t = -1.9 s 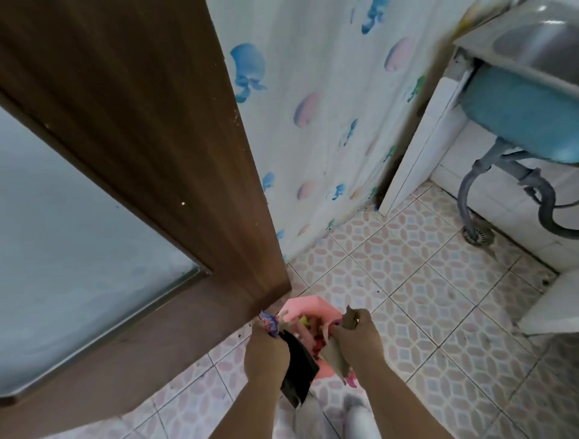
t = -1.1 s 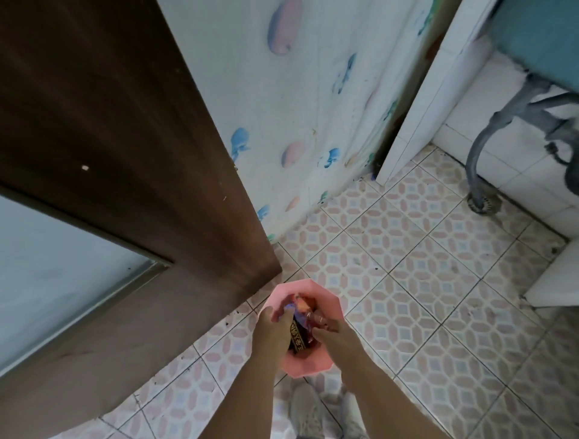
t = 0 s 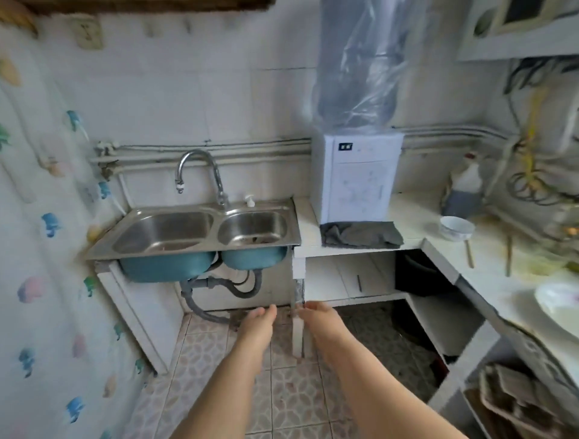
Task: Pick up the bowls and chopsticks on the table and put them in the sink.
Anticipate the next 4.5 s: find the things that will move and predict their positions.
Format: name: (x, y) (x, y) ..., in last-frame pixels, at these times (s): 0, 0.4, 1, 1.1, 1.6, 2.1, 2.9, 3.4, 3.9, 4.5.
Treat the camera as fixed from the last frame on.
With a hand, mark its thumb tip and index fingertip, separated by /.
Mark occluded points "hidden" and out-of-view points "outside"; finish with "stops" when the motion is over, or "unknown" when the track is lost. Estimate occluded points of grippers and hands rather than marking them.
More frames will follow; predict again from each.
small white bowl: (456, 228) (456, 228) (456, 228) (456, 228) (456, 228) (456, 228) (476, 231) (496, 213) outside outside
bunch of wooden chopsticks: (489, 254) (489, 254) (489, 254) (489, 254) (489, 254) (489, 254) (508, 245) (542, 230) outside outside
left hand: (271, 305)/(267, 309) (420, 278)/(409, 282) (434, 235)/(438, 242) (433, 232)/(433, 237) (453, 230)/(452, 235) (448, 224)/(435, 230) (461, 231)/(460, 232) (476, 214)/(484, 214) (567, 266)/outside outside
right hand: (296, 311)/(301, 307) (441, 292)/(440, 289) (463, 248)/(463, 247) (461, 245)/(463, 244) (487, 246)/(492, 247) (475, 249)/(481, 246) (507, 256)/(515, 254) (527, 235)/(518, 241) outside outside

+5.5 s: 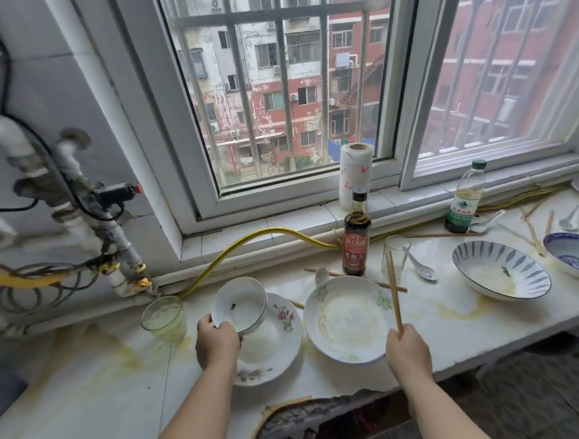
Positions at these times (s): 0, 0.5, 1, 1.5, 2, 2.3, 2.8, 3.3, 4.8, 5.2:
small white bowl: (240, 305) (215, 305) (243, 321) (250, 323) (253, 319) (256, 317) (256, 317) (256, 317) (256, 317) hidden
bunch of wooden chopsticks: (395, 297) (301, 293) (291, 304) (298, 282) (279, 288) (306, 271) (333, 277) (349, 264) (571, 288) outside
white plate with green pattern: (351, 320) (262, 329) (264, 335) (264, 335) (264, 335) (264, 335) (264, 335) (264, 335) (264, 335) hidden
wooden chopstick: (297, 304) (297, 304) (297, 304) (297, 304) (274, 287) (362, 280) hidden hidden hidden hidden
wooden chopstick: (357, 279) (357, 279) (357, 279) (357, 279) (357, 279) (357, 279) (372, 287) hidden hidden hidden
left hand: (222, 330)/(220, 316) (195, 324)/(196, 310) (219, 334)/(221, 318) (225, 330)/(225, 319) (221, 313)/(212, 312) (232, 281)/(225, 277) (303, 277)/(301, 272) (323, 287)/(315, 280) (451, 285)/(440, 280) (482, 278)/(458, 273)
right hand: (394, 328)/(394, 329) (301, 321)/(299, 326) (291, 329)/(295, 331) (314, 303)/(307, 306) (302, 300)/(300, 300) (325, 274)/(321, 276) (350, 288)/(351, 286) (366, 279)/(365, 274) (554, 280)/(548, 287) outside

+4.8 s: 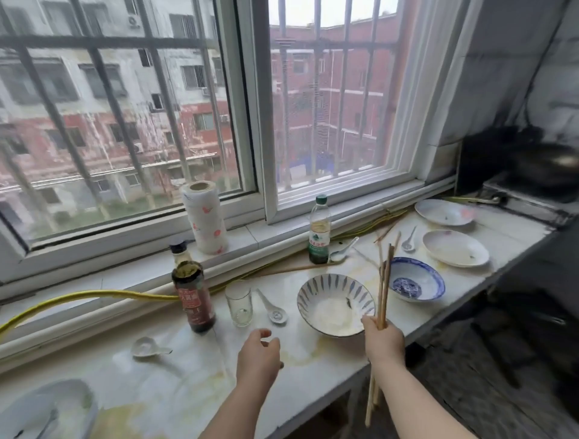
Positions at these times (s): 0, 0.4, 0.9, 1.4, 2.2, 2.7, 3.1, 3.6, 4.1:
bunch of wooden chopsticks: (381, 321) (420, 318) (431, 313) (444, 297) (387, 279) (380, 278) (379, 273) (445, 246) (487, 237)
striped bowl: (336, 305) (336, 305) (336, 303) (345, 293) (344, 304) (345, 298) (346, 299) (344, 289) (344, 289)
blue-rimmed patterned bowl: (413, 280) (413, 280) (413, 280) (412, 278) (354, 282) (350, 289) stops
left hand: (271, 338)/(269, 330) (311, 320)/(297, 314) (305, 315)/(306, 301) (326, 310)/(324, 300) (333, 316)/(327, 307) (325, 293)/(317, 287) (320, 284)/(309, 276) (388, 249)/(380, 243) (439, 245)/(425, 244)
right hand: (366, 316)/(361, 324) (405, 314)/(405, 323) (419, 309)/(415, 314) (433, 290)/(433, 299) (384, 282)/(379, 282) (378, 286)/(379, 282) (378, 280)/(375, 282) (438, 246)/(434, 250) (479, 237)/(476, 238)

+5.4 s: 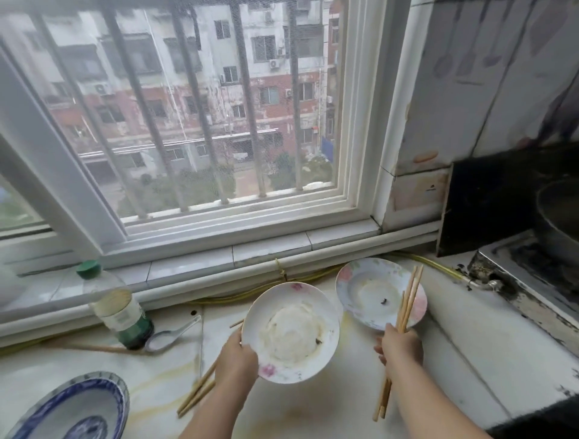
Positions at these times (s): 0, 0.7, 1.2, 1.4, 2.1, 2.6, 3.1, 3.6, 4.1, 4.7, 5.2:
bunch of wooden chopsticks: (401, 328) (413, 376) outside outside (291, 314) (283, 298) (297, 295) (289, 274) (288, 282) (283, 289) (290, 297)
white plate with pink flowers: (290, 332) (299, 350) (286, 425) (247, 433) (233, 420) (243, 406) stops
pale blue plate with pink pattern: (380, 293) (371, 345) outside outside (286, 397) stops
pair of wooden chopsticks: (199, 389) (199, 389) (199, 389) (199, 389) (199, 389) (199, 389) (250, 329) (260, 324) (262, 324) (232, 335) (240, 305)
wooden chopstick: (237, 323) (237, 323) (237, 323) (237, 323) (237, 323) (237, 323) (281, 297) hidden hidden hidden hidden
left hand: (244, 351)/(252, 332) (244, 374)/(255, 357) outside/(232, 431) outside (163, 424)/(161, 418) (212, 341)/(214, 336) (227, 344)/(228, 334) (238, 346)/(240, 338) (239, 346)/(243, 340) (224, 340)/(231, 331) (225, 320)/(227, 313)
right hand: (391, 326)/(390, 332) (400, 389)/(394, 386) outside outside (296, 319)/(299, 335) (298, 298)/(285, 302) (302, 296)/(298, 296) (295, 278)/(298, 280) (288, 298)/(295, 302) (282, 308)/(287, 313) (286, 316)/(290, 321)

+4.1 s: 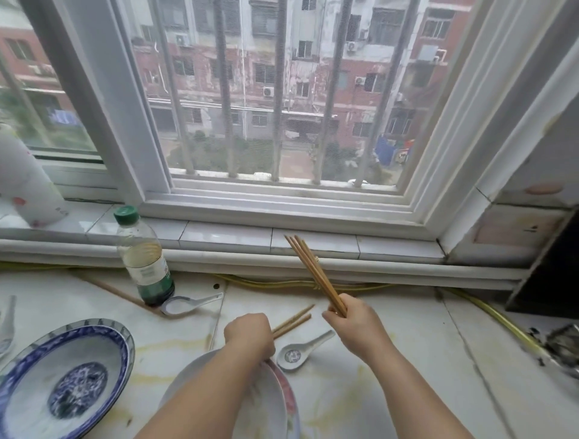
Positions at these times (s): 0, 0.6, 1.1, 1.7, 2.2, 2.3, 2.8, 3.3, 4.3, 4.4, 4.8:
bunch of wooden chopsticks: (329, 291) (323, 298) (327, 310) (170, 267) (78, 269) (82, 273) (87, 290) (61, 286) (170, 278) (227, 284) (381, 353)
pair of wooden chopsticks: (286, 325) (248, 329) (262, 301) outside outside outside outside outside outside outside hidden
wooden chopstick: (119, 293) (119, 293) (119, 293) (119, 293) (119, 293) (119, 293) (99, 292) (79, 288) hidden hidden hidden
left hand: (257, 341)/(262, 336) (243, 330)/(251, 321) (248, 309)/(253, 302) (45, 279)/(57, 277) outside outside outside outside (163, 333)/(180, 292) (214, 358)/(217, 304) (180, 383)/(179, 347)
right hand: (325, 309)/(331, 317) (315, 318)/(320, 326) (318, 330)/(322, 336) (154, 286)/(159, 296) (85, 291)/(82, 296) (95, 293)/(88, 298) (105, 298)/(101, 298) (65, 290)/(68, 294) (152, 291)/(143, 309) (206, 288)/(197, 302) (353, 367)/(362, 376)

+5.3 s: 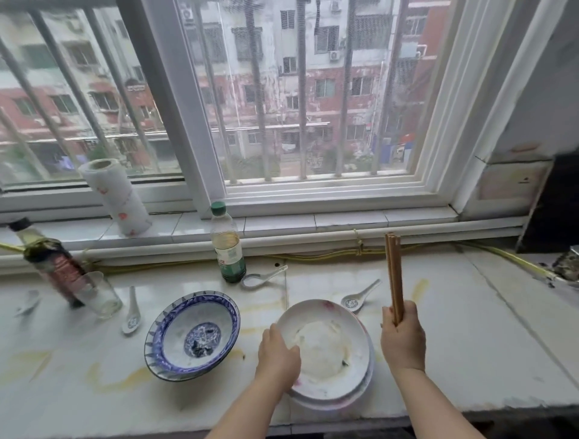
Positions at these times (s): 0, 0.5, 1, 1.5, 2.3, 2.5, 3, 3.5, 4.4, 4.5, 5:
bunch of wooden chopsticks: (395, 282) (255, 281) (233, 308) (298, 292) (376, 322) (378, 323) (387, 327) (387, 328) (330, 331) (316, 331) (225, 342)
striped bowl: (192, 336) (192, 336) (202, 337) (256, 309) (323, 342) (324, 342) (323, 344) (322, 344) (274, 366) (261, 371) (173, 396)
blue-rimmed patterned bowl: (196, 335) (196, 335) (206, 336) (260, 308) (328, 341) (329, 342) (328, 343) (326, 345) (277, 364) (265, 369) (176, 395)
white plate with pink flowers: (323, 348) (323, 348) (323, 348) (323, 348) (323, 348) (323, 348) (323, 348) (321, 390) (275, 432) outside outside
pale blue plate with pink pattern: (342, 400) (342, 400) (342, 400) (342, 400) (342, 400) (342, 400) (342, 400) (323, 397) outside outside outside
left hand: (292, 344)/(274, 323) (193, 309)/(187, 294) (166, 333)/(164, 319) (221, 294)/(224, 278) (284, 328)/(288, 310) (286, 328)/(287, 310) (297, 320)/(285, 313) (298, 319)/(274, 317) (241, 355)/(215, 356) (223, 366)/(198, 363) (118, 413)/(103, 403)
right hand: (387, 306)/(389, 312) (261, 304)/(266, 305) (221, 308)/(224, 313) (281, 283)/(285, 287) (358, 316)/(362, 319) (360, 316)/(365, 319) (369, 323)/(376, 326) (367, 320)/(371, 332) (310, 329)/(315, 333) (297, 331)/(302, 334) (202, 351)/(208, 356)

